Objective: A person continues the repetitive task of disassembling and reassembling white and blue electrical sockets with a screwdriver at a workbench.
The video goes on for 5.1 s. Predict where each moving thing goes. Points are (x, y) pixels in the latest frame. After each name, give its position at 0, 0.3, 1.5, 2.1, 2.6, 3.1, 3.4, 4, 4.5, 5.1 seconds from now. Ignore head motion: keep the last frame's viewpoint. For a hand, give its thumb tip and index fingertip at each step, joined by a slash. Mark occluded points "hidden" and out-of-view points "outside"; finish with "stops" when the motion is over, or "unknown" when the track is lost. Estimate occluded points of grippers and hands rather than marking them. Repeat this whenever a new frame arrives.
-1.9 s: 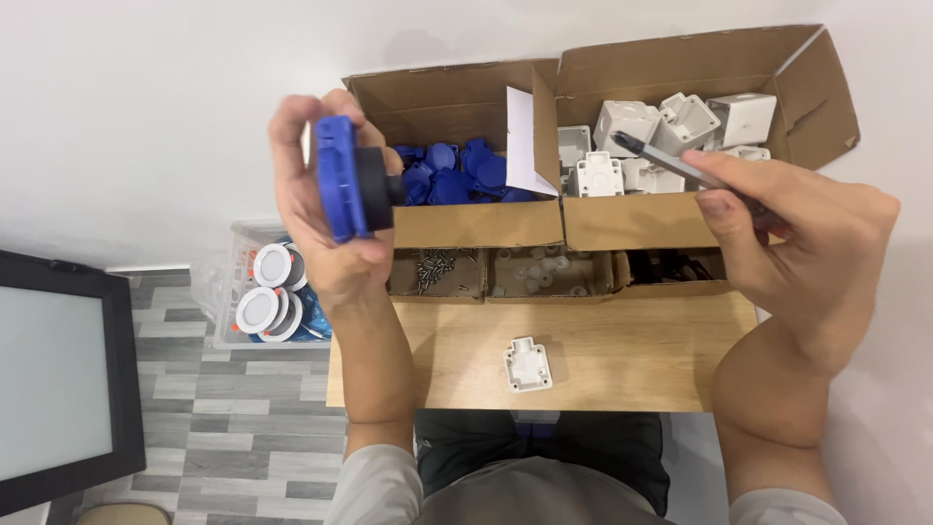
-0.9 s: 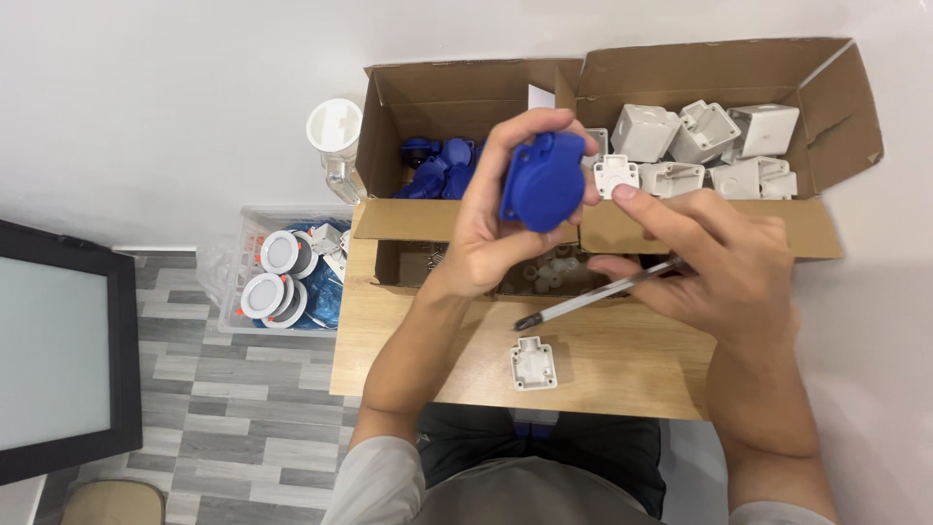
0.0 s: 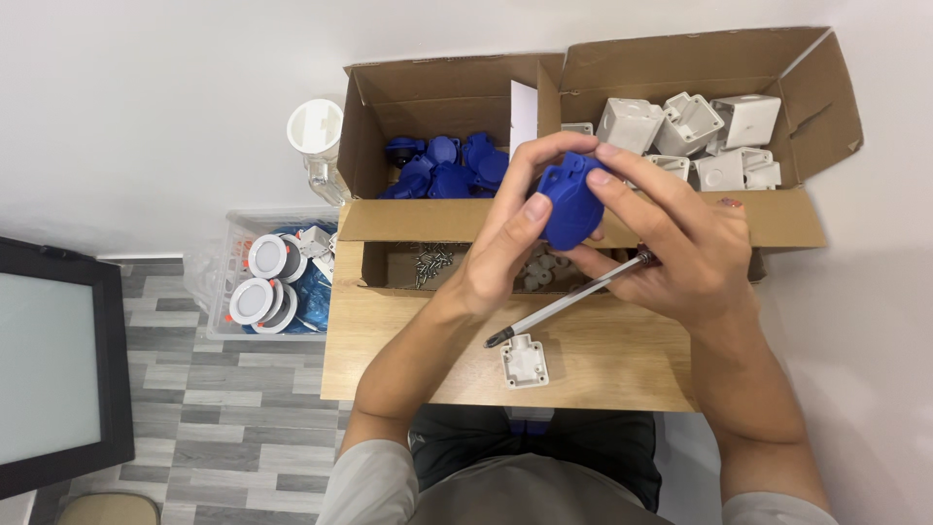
orange-handled screwdriver: (641, 258) (646, 259) (726, 191) (722, 248) (672, 247) (664, 249) (654, 257) (644, 261) stops
left hand: (540, 202)/(590, 147) (538, 188)/(588, 153) (529, 172)/(595, 177) (533, 164)/(592, 173) (530, 164)/(589, 172) (528, 168)/(590, 172) (524, 172)/(587, 170) (533, 181)/(591, 170) (538, 186)/(593, 171) (546, 191)/(591, 167)
right hand: (563, 233)/(596, 178) (558, 239)/(600, 182) (684, 175)/(659, 211) (661, 214)/(631, 187) (627, 236)/(613, 187) (616, 245)/(613, 186) (603, 254)/(609, 192) (557, 261)/(593, 198) stops

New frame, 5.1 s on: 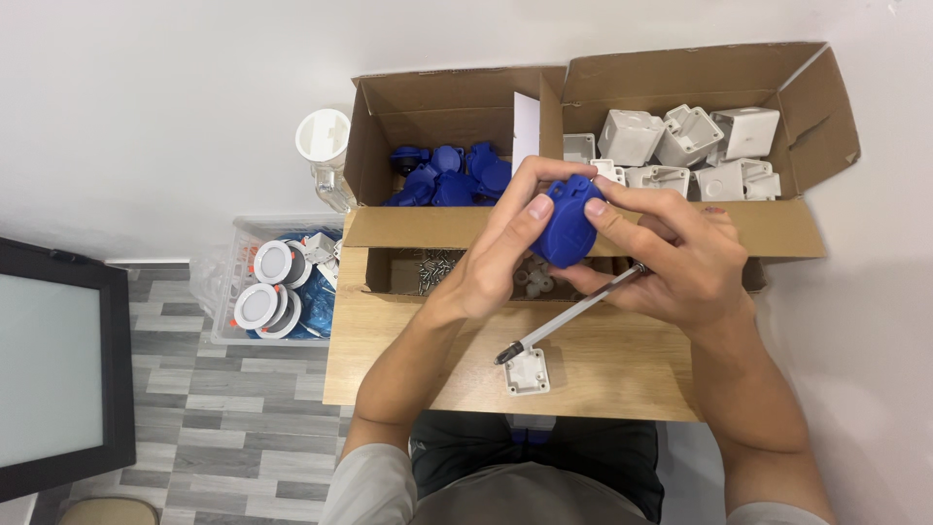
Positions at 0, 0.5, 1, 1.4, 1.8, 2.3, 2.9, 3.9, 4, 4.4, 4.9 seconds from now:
blue socket with hinged lid: (567, 222) (568, 216) (572, 214) (577, 223) (585, 219) (580, 220) (561, 220) (402, 133) (403, 137) (396, 168) (396, 168)
orange-handled screwdriver: (640, 267) (637, 263) (683, 258) (688, 252) (682, 253) (683, 261) (647, 261) (541, 371) (541, 369) (538, 364) (645, 296)
white square socket housing: (526, 370) (526, 370) (526, 370) (526, 370) (526, 370) (526, 370) (526, 370) (518, 371) (518, 372) (523, 365) (567, 261)
left hand: (545, 200)/(590, 177) (550, 201)/(588, 168) (587, 245)/(602, 171) (602, 264)/(581, 154) (610, 283)/(591, 171) (572, 252)/(575, 175) (561, 223)/(582, 173) (422, 147)/(417, 110) (419, 157)/(415, 108) (407, 147)/(391, 95) (530, 231)/(536, 164)
right hand: (555, 263)/(591, 211) (559, 256)/(590, 205) (622, 252)/(632, 198) (632, 234)/(636, 173) (627, 225)/(638, 186) (621, 247)/(645, 176) (589, 250)/(591, 213) (527, 405)/(497, 361) (528, 407)/(503, 362) (539, 386)/(514, 358) (601, 328)/(595, 240)

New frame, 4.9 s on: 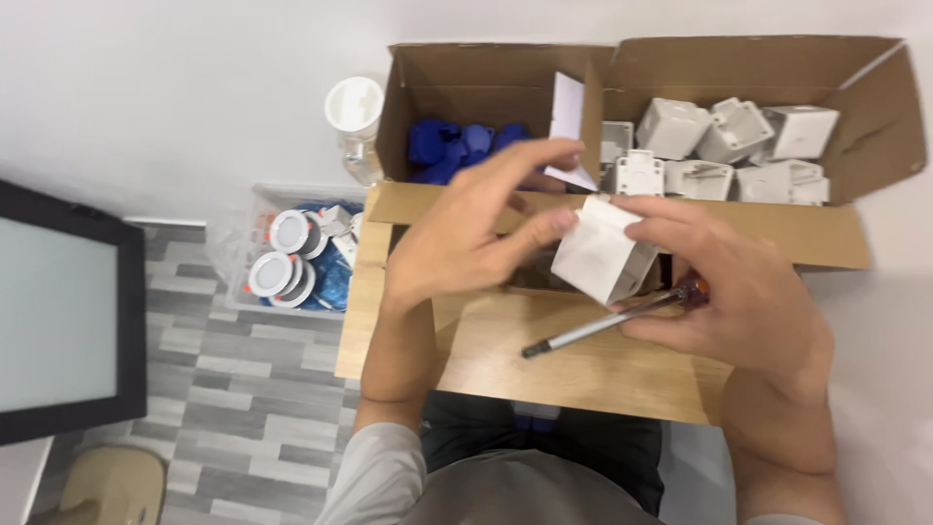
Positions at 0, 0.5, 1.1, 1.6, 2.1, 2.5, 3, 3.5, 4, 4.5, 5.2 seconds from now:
orange-handled screwdriver: (679, 295) (716, 308) (711, 307) (715, 308) (706, 290) (696, 273) (701, 271) (699, 277) (699, 281) (700, 283) (706, 281)
white square socket housing: (602, 252) (671, 251) (661, 238) (648, 231) (633, 217) (618, 214) (640, 219) (631, 229) (632, 232) stops
left hand: (573, 218)/(582, 148) (631, 292)/(664, 165) (618, 294)/(647, 155) (615, 310)/(622, 159) (617, 308)/(596, 156) (623, 259)/(592, 172) (616, 265)/(582, 214) (602, 255)/(577, 220) (598, 260)/(575, 227) (594, 260)/(575, 230) (591, 255)/(576, 236)
right hand: (628, 323)/(633, 233) (622, 305)/(690, 211) (607, 288)/(693, 225) (615, 280)/(705, 235) (616, 271)/(705, 210) (634, 240)/(689, 195) (644, 255)/(707, 191) (662, 248)/(698, 207) (666, 244)/(704, 208) (657, 256)/(702, 211) (665, 248)/(706, 212)

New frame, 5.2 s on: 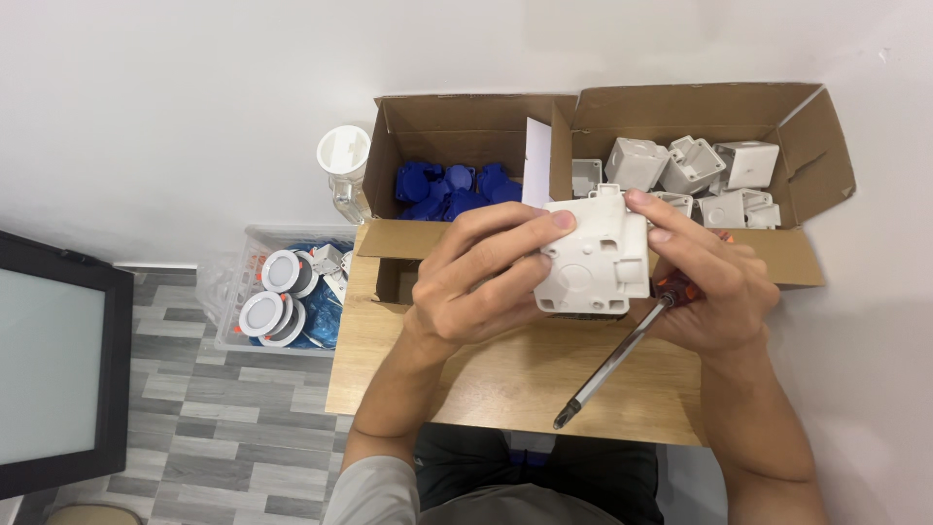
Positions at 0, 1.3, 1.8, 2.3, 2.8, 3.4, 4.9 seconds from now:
orange-handled screwdriver: (666, 300) (663, 307) (664, 309) (664, 308) (668, 308) (758, 228) (585, 358)
white square socket housing: (590, 257) (579, 268) (579, 273) (574, 276) (575, 275) (673, 154) (597, 156)
left hand: (556, 278)/(542, 263) (558, 278)/(527, 273) (560, 281)/(522, 278) (554, 280)/(529, 272) (562, 283)/(534, 266) (538, 182)/(508, 195) (231, 288)/(244, 288)
right hand: (628, 272)/(660, 238) (613, 292)/(646, 246) (615, 296)/(643, 249) (613, 295)/(639, 251) (616, 298)/(642, 249) (694, 191)/(732, 154) (576, 369)/(559, 359)

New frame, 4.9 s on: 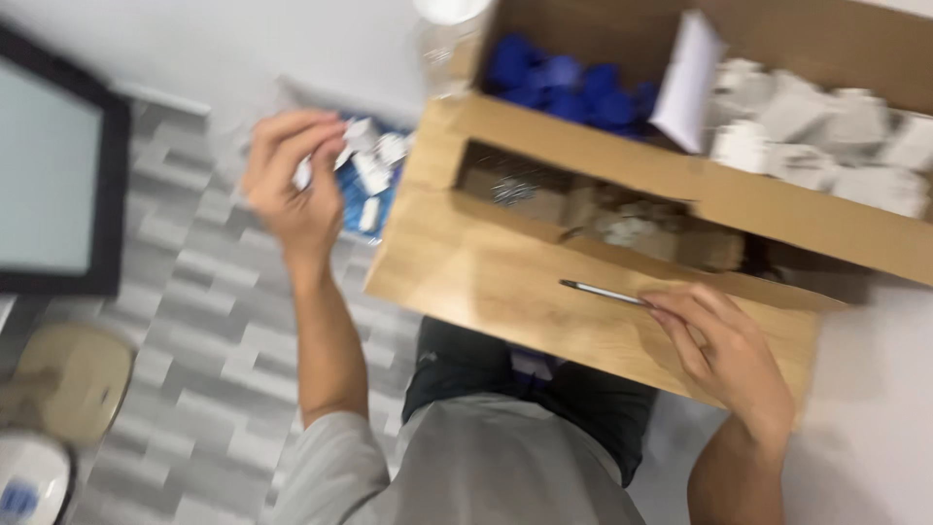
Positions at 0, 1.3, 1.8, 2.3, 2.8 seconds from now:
orange-handled screwdriver: (653, 305) (684, 308) stops
assembled white and blue socket: hidden (405, 178) (334, 191) (470, 293) (611, 333)
left hand: (328, 126)/(341, 130) (423, 176)/(398, 163) (335, 197)/(324, 187) (489, 312)/(480, 265) (630, 338)/(649, 322)
right hand: (661, 314)/(644, 299) (666, 303)/(662, 311) (663, 298)/(672, 295) (606, 340)/(622, 306) (601, 350)/(632, 298)

